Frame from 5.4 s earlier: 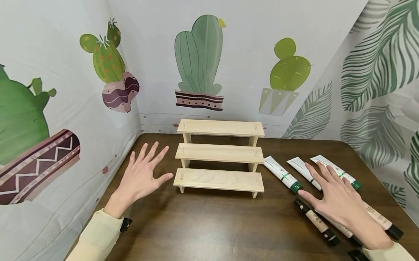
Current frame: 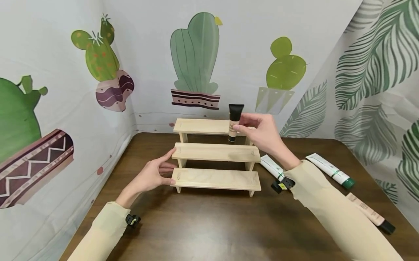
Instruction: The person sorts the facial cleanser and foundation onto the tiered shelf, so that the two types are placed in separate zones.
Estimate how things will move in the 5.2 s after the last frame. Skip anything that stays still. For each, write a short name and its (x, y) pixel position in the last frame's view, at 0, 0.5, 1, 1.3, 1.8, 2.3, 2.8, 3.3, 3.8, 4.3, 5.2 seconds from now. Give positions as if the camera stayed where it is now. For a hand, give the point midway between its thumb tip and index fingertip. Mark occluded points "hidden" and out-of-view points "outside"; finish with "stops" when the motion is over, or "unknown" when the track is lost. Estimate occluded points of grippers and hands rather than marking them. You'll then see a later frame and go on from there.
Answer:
slim black and beige foundation tube: (234, 123) (213, 110) (199, 107) (195, 107) (191, 108) stops
right hand: (235, 125) (213, 111) (200, 106) (197, 105) (192, 107) (192, 107) (192, 107) (203, 113) (225, 134) (253, 158) (307, 188)

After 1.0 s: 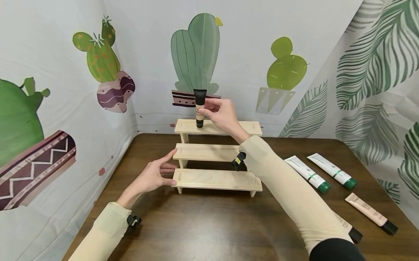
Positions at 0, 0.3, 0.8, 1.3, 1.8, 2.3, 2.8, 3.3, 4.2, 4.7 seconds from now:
slim black and beige foundation tube: (200, 108) (196, 108) (191, 109) stops
right hand: (201, 106) (198, 105) (193, 108) (193, 107) (193, 107) (204, 114) (225, 134) (254, 159) (308, 188) (325, 205)

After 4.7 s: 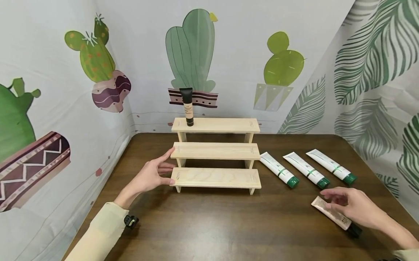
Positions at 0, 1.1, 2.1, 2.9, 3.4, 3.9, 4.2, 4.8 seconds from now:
pinkish beige foundation tube with black cap: (335, 216) (329, 213) (327, 212) (315, 201) (302, 187) (280, 163) (266, 149) (240, 122)
right hand: (325, 201) (330, 209) (328, 212) (317, 201) (305, 186) (285, 163) (269, 149) (242, 122)

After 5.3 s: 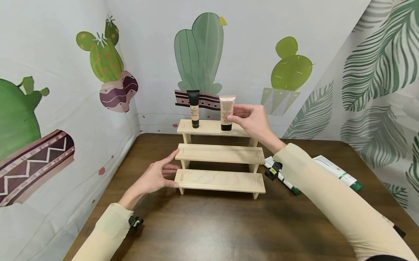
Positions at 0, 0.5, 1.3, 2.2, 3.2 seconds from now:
right hand: (229, 112) (223, 110) (221, 111) (223, 113) (277, 143)

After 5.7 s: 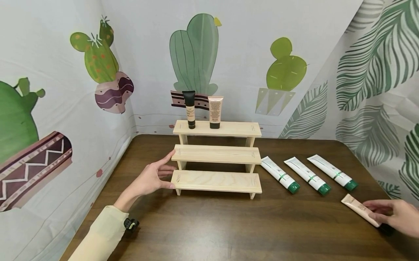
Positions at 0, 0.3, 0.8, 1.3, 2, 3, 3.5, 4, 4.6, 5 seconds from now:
beige BB cream tube with black cap: (365, 213) (359, 213) (358, 213) (355, 213) (346, 202) (307, 165) (288, 148) (270, 125) (252, 112) (243, 112)
right hand: (369, 211) (363, 210) (361, 212) (358, 210) (350, 200) (312, 165) (292, 148) (273, 124) (255, 110) (246, 111)

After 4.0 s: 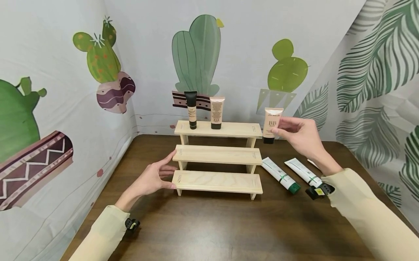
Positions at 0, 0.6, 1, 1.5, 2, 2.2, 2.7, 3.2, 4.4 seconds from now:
beige BB cream tube with black cap: (271, 125) (253, 112) (244, 113) stops
right hand: (274, 125) (256, 111) (247, 112) (248, 113) (248, 113) (248, 113) (249, 114) (261, 119) (286, 161)

